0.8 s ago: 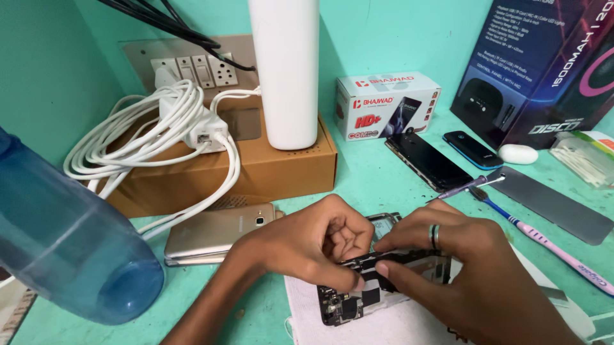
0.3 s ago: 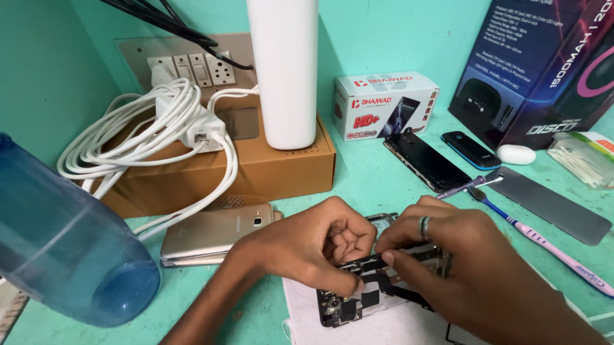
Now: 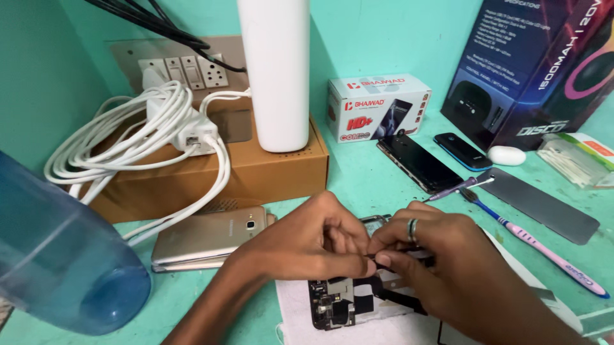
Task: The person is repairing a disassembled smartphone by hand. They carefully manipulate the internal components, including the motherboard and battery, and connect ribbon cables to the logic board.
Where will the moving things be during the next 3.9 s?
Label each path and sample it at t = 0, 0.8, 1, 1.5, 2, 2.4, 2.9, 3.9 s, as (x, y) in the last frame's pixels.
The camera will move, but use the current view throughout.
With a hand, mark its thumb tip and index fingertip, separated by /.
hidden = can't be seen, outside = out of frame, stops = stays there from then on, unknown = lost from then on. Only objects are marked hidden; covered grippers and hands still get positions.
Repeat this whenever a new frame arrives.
left hand: (369, 275)/(363, 274) (373, 270)/(359, 270) (377, 266)/(360, 269) (370, 265)/(370, 265) (372, 264)/(366, 266) (380, 255)/(368, 261) (378, 251)/(361, 264) (384, 234)/(332, 256)
right hand: (384, 268)/(380, 257) (414, 279)/(406, 262) (419, 275)/(415, 257) (424, 277)/(421, 259) (432, 273)/(430, 258) (434, 275)/(431, 257) (437, 271)/(432, 254) (431, 266)/(428, 252)

